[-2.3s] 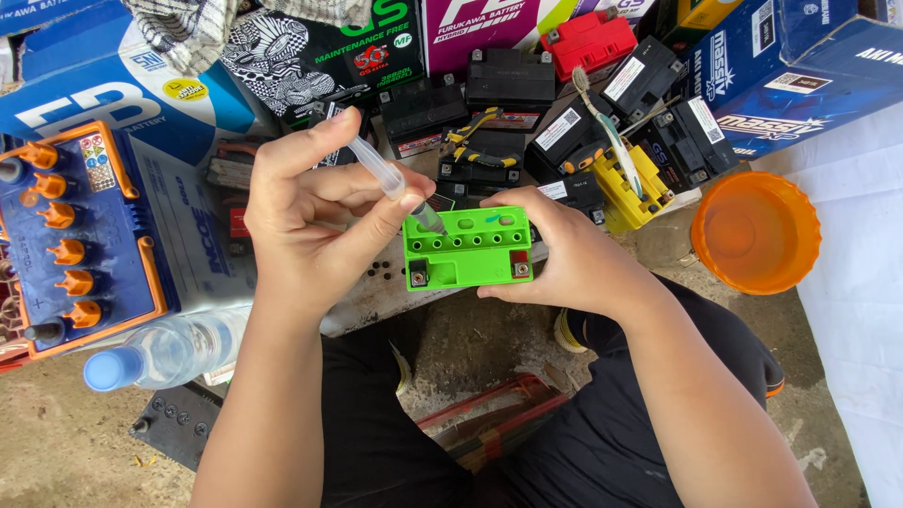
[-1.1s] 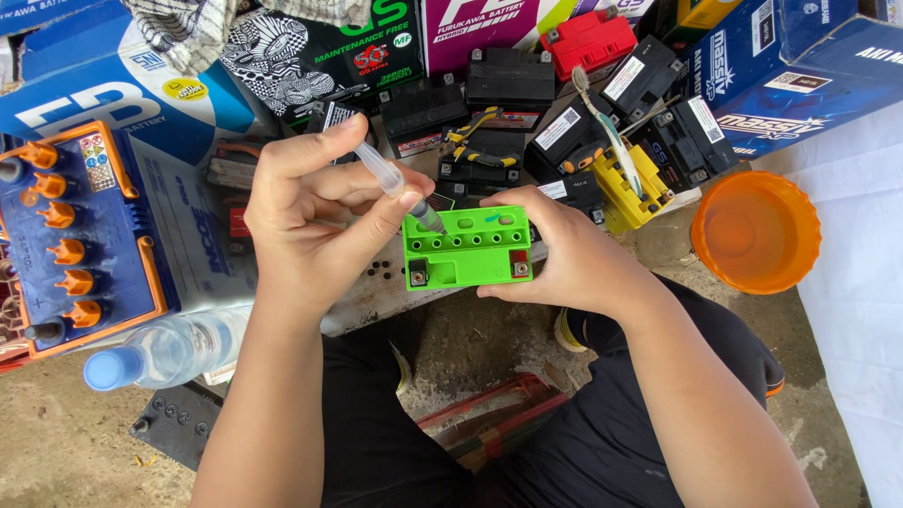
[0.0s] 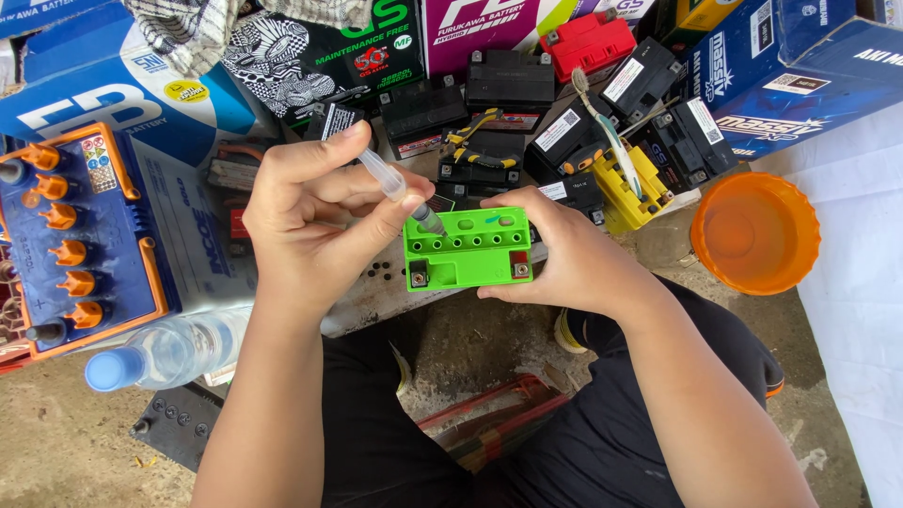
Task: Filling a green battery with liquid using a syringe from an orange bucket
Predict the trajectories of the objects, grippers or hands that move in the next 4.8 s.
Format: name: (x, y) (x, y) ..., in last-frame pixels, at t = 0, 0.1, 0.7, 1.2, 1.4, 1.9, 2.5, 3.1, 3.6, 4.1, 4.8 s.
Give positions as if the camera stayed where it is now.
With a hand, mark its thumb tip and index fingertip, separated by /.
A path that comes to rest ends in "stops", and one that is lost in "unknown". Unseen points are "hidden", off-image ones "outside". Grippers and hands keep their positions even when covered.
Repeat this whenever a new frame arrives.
clear plastic syringe: (398, 188) (398, 188) (419, 192) (416, 189) (404, 185) (412, 184) (420, 190) (425, 190) (417, 185) (410, 182) (414, 189)
left hand: (408, 207)/(355, 139) (410, 204)/(357, 137) (432, 217)/(399, 138) (430, 218)/(381, 120) (420, 214)/(363, 114) (421, 213)/(369, 112) (425, 212)/(399, 141) (435, 215)/(410, 135) (424, 205)/(399, 131) (422, 200)/(383, 131) (426, 207)/(386, 143)

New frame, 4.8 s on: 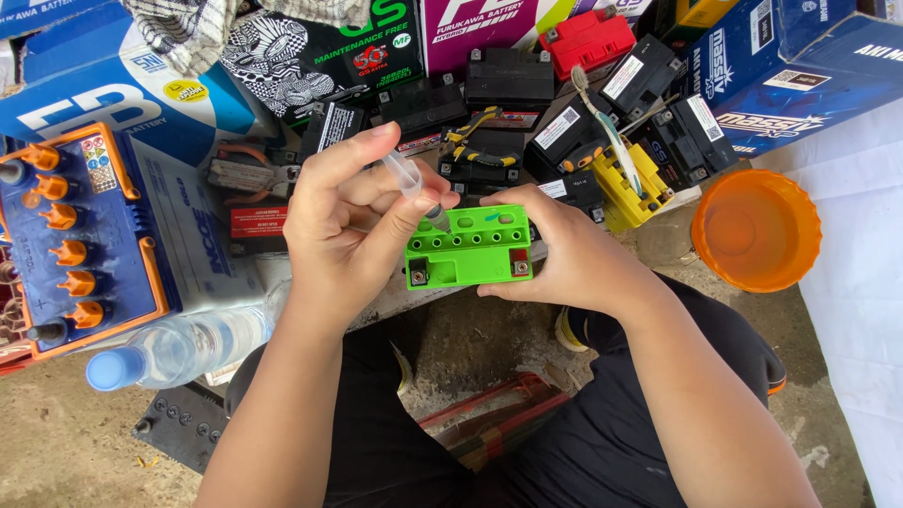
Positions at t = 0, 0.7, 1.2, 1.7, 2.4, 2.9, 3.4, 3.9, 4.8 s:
clear plastic syringe: (413, 186) (418, 189) (422, 193) (423, 195) (422, 195) (428, 194) (439, 195) (429, 192) (443, 184)
left hand: (425, 205)/(385, 140) (427, 203)/(395, 145) (429, 207)/(403, 155) (430, 207)/(405, 161) (427, 203)/(408, 162) (441, 208)/(419, 147) (450, 214)/(380, 96) (443, 214)/(395, 99) (456, 217)/(448, 157)
right hand: (486, 299)/(488, 204) (487, 300)/(487, 204) (486, 298)/(488, 205) (486, 299)/(487, 206) (487, 301)/(487, 206) (503, 319)/(495, 176) (432, 193)/(407, 139) (417, 195)/(399, 179) (425, 172)/(429, 165)

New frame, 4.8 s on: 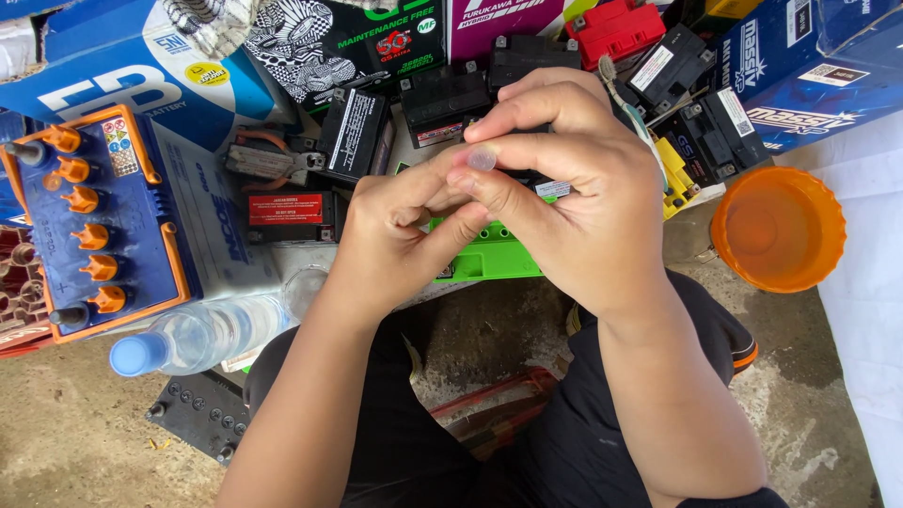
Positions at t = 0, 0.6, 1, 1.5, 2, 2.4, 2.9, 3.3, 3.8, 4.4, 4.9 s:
clear plastic syringe: (478, 175) (484, 172) (485, 172) (489, 179) (493, 182) (495, 187) (631, 116) (573, 127) (535, 122) (580, 126) (583, 142)
left hand: (487, 210)/(481, 147) (495, 214)/(486, 145) (494, 213)/(488, 149) (498, 217)/(498, 161) (502, 218)/(509, 172) (501, 220)/(510, 187) (410, 166)/(431, 109) (470, 205)/(467, 123) (464, 191)/(459, 116) (421, 141)/(421, 77) (446, 148)/(456, 111)
right hand: (465, 162)/(469, 155) (467, 156)/(474, 150) (468, 154)/(474, 148) (474, 146)/(479, 143) (485, 143)/(485, 139) (483, 147)/(488, 146) (778, 39)/(715, 15) (687, 64)/(619, 34) (583, 144)/(587, 29) (537, 147)/(737, 44) (540, 163)/(690, 61)

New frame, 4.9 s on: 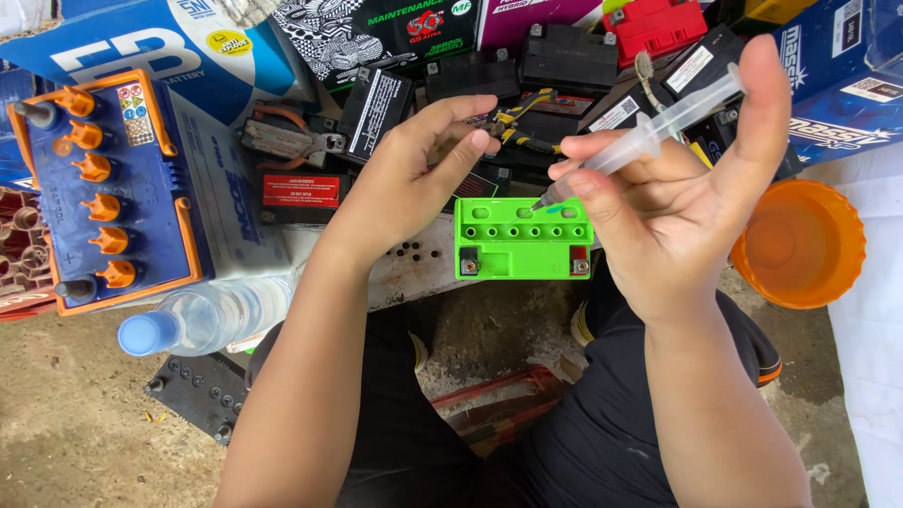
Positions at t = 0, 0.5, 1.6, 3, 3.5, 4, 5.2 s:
clear plastic syringe: (632, 145) (625, 152) (592, 178) (583, 188) (580, 187) (578, 189) (578, 195)
left hand: (482, 141)/(494, 103) (493, 150)/(508, 118) stops
right hand: (583, 165)/(762, 67) (572, 168)/(749, 84) (548, 205)/(667, 137) (559, 191)/(654, 156) (571, 196)/(640, 168) (573, 194)/(633, 169) (571, 202)/(623, 165)

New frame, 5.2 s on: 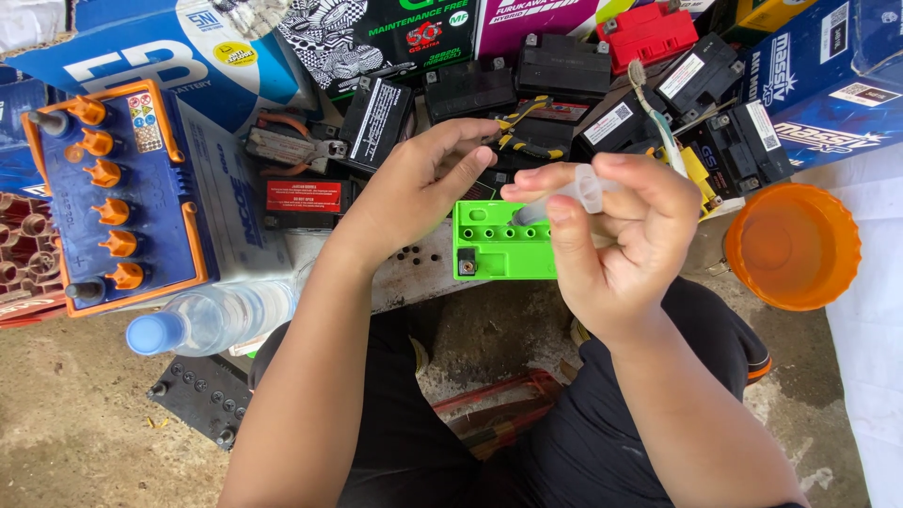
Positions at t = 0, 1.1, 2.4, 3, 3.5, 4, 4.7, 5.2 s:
clear plastic syringe: (569, 196) (807, 348) (836, 357) (813, 326) (777, 311) (763, 308) (780, 309) (792, 304)
left hand: (487, 157)/(501, 129) (676, 405)/(683, 389) (847, 353)/(816, 347) (829, 320)/(802, 331) (796, 308)/(773, 320) (770, 304)/(758, 320) (781, 309)/(777, 328) (805, 300)/(801, 321)
right hand: (562, 203)/(610, 167) (787, 371)/(833, 383) (842, 393)/(849, 366) (821, 344)/(830, 335) (766, 324)/(731, 333) (759, 321)/(727, 329) (775, 317)/(745, 320) (778, 310)/(749, 313)

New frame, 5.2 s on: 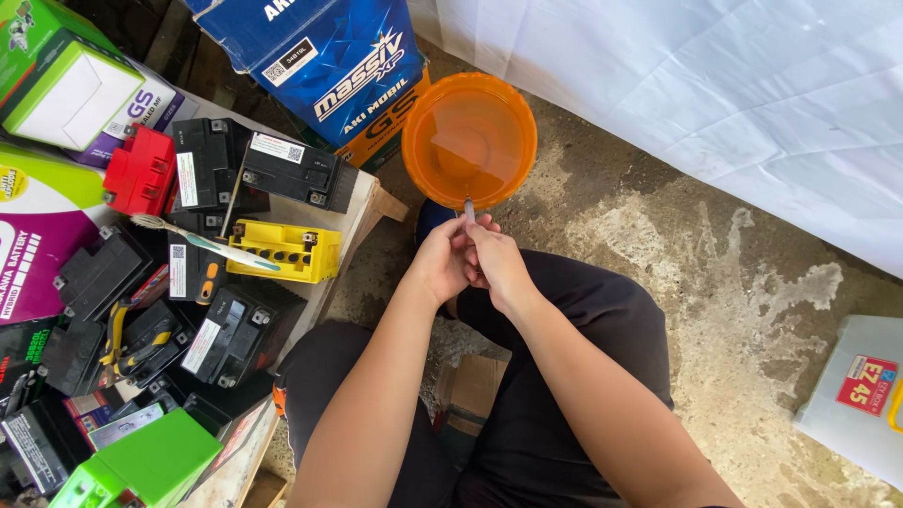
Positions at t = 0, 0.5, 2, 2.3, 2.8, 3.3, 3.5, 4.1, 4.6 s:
clear plastic syringe: (470, 214) (469, 215) (469, 221) (471, 223) (472, 226) (472, 231) stops
right hand: (466, 229)/(454, 249) (469, 229)/(457, 249) (467, 245)/(462, 268) (467, 247)/(464, 272) (466, 252)/(464, 276) (470, 258)/(464, 283) (469, 262)/(465, 285) (470, 272)/(467, 290) (470, 271)/(467, 291)

